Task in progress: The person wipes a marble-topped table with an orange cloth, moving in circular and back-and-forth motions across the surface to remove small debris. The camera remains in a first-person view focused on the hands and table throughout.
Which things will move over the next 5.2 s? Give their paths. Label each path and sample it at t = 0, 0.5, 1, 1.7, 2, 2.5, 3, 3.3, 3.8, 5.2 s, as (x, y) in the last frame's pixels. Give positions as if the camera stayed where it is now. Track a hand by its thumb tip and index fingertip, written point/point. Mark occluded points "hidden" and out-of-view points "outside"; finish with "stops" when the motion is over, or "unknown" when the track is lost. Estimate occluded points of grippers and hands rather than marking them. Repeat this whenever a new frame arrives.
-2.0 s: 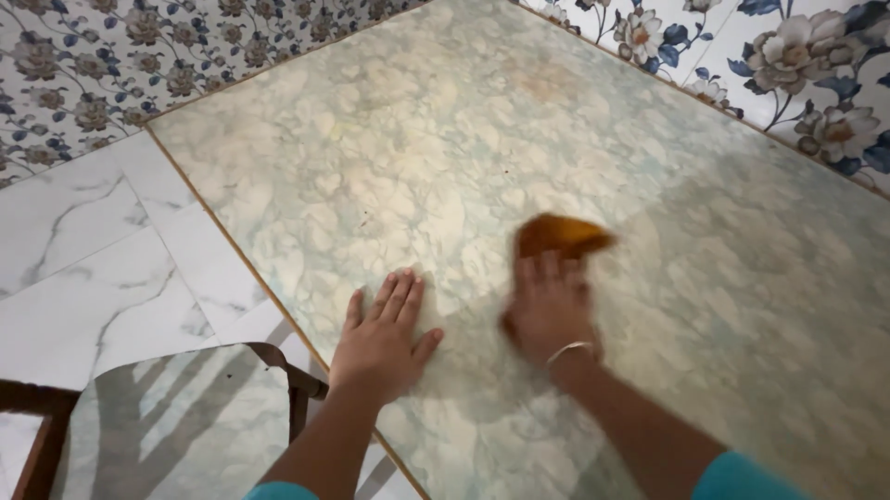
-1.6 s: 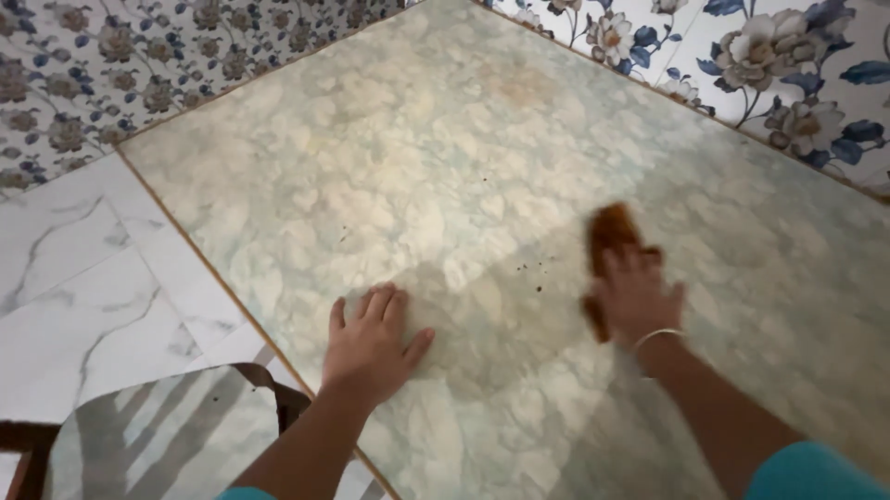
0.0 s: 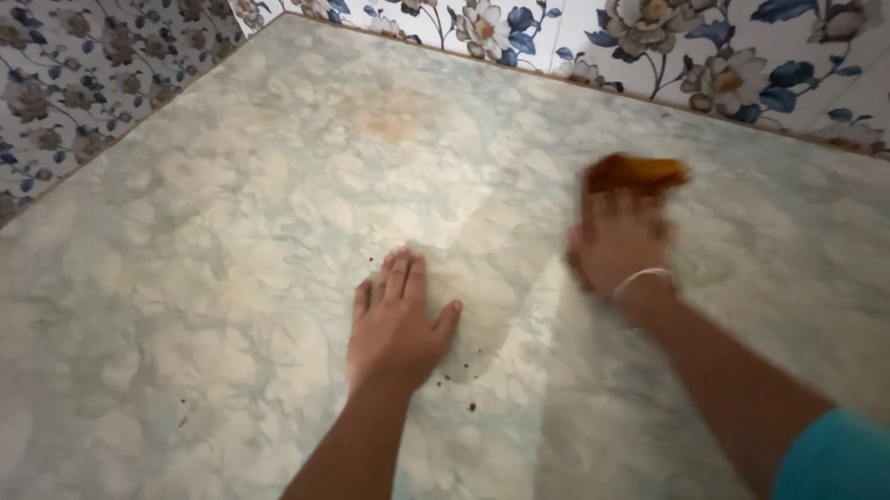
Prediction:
orange cloth: (623, 192) (672, 188) (496, 221) (499, 214) (557, 216) (547, 220) (542, 220) (538, 216) (544, 216) (781, 119)
left hand: (455, 303)/(412, 253) (457, 304)/(415, 255) (453, 303)/(412, 254) (454, 302)/(411, 252) (450, 301)/(408, 252) (459, 303)/(416, 252) (457, 303)/(414, 251) (456, 302)/(412, 251) (457, 259)/(432, 245) (557, 157)/(536, 131)
right hand: (573, 228)/(600, 192) (634, 212)/(667, 180) (478, 279)/(482, 229) (470, 273)/(476, 227) (536, 260)/(545, 209) (514, 272)/(525, 224) (500, 274)/(514, 226) (499, 273)/(515, 225) (504, 271)/(519, 227) (735, 122)/(754, 113)

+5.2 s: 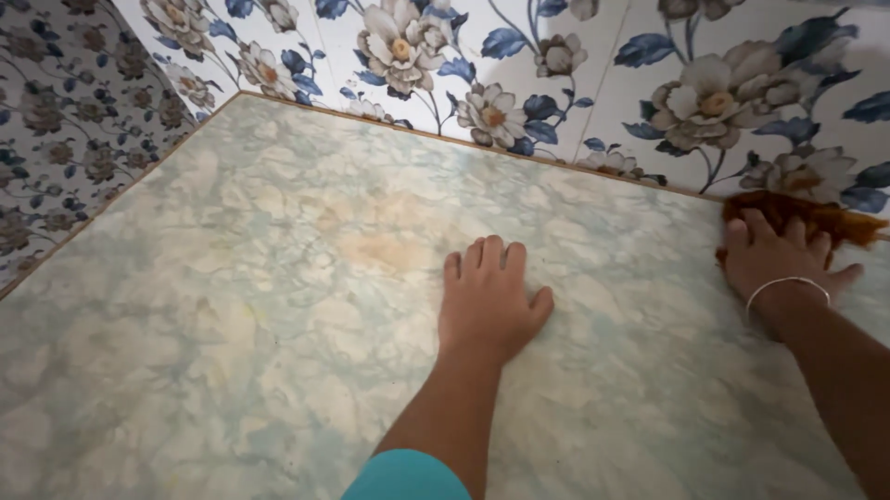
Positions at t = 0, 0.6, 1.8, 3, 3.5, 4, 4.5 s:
orange cloth: (793, 222) (766, 222) (608, 237) (846, 297) (777, 325) (710, 304) outside
left hand: (545, 292)/(516, 255) (543, 293)/(516, 256) (540, 299)/(511, 261) (536, 297)/(510, 258) (527, 292)/(501, 255) (527, 296)/(501, 260) (522, 301)/(495, 265)
right hand: (741, 223)/(757, 209) (723, 232)/(733, 219) (607, 287)/(602, 245) (780, 319)/(806, 304) (733, 370)/(757, 327) (625, 355)/(660, 305) (868, 377)/outside

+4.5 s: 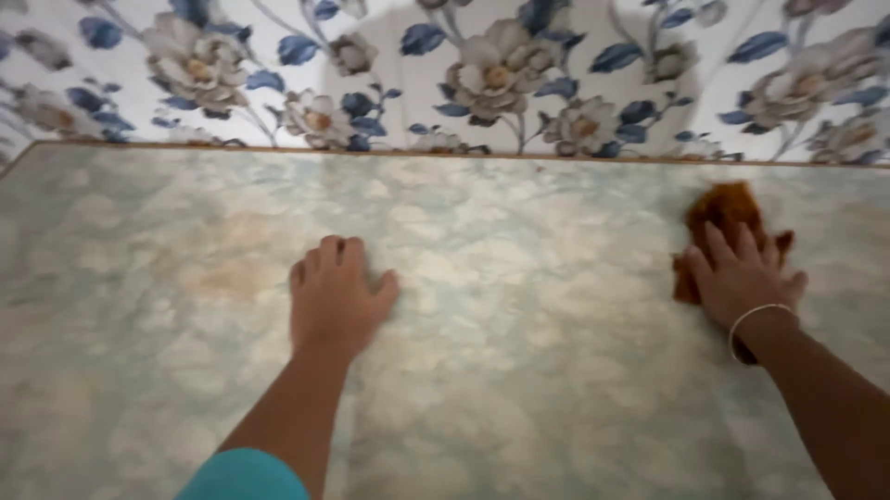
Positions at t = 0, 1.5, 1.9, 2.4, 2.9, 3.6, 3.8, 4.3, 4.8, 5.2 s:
orange cloth: (726, 229) (702, 200) (846, 199) (872, 232) outside (709, 372) (742, 397) outside outside outside
left hand: (391, 277)/(358, 251) (596, 277)/(565, 223) (593, 281)/(566, 225) (600, 275)/(569, 221) (596, 279)/(566, 225) (686, 396)/(654, 351) (677, 446)/(626, 393) outside/(624, 429) outside/(631, 406) outside/(636, 413)
right hand: (675, 258)/(693, 221) (666, 240)/(665, 212) (812, 229)/(813, 214) (786, 252)/(821, 228) (864, 282)/outside (656, 465)/(672, 386) (713, 486)/(704, 430) outside outside outside

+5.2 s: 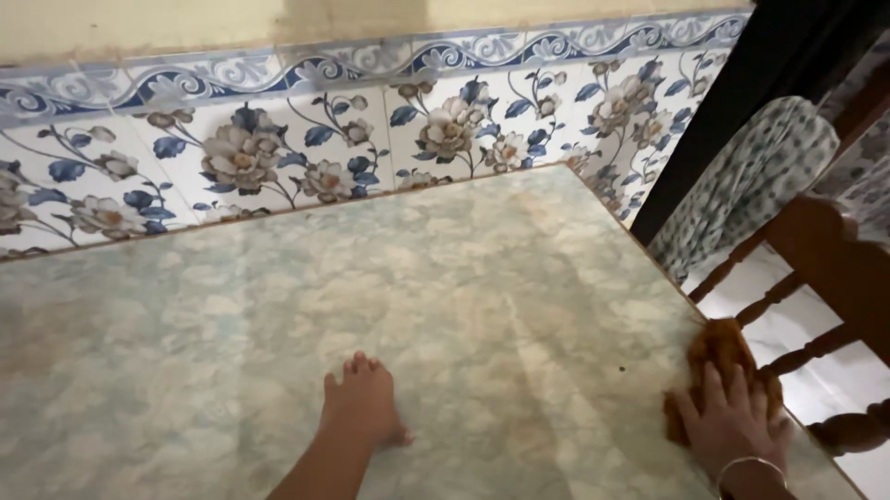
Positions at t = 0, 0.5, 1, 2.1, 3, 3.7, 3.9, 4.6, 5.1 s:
orange cloth: (722, 364) (539, 407) (773, 402) (727, 441) (745, 437) (749, 410) (670, 394) (740, 393) (482, 352)
left hand: (412, 446)/(371, 360) (404, 441)/(374, 379) (409, 439)/(372, 352) (400, 447)/(377, 396) (402, 451)/(381, 395) (405, 454)/(379, 405) (401, 449)/(378, 400) (399, 456)/(371, 412) (399, 458)/(375, 413)
right hand: (670, 390)/(708, 362) (500, 464)/(514, 429) (713, 426)/(752, 405) (658, 444)/(720, 441) (684, 452)/(735, 439) (683, 421)/(738, 407) (593, 415)/(639, 391) (679, 400)/(724, 383) (456, 423)/(474, 371)

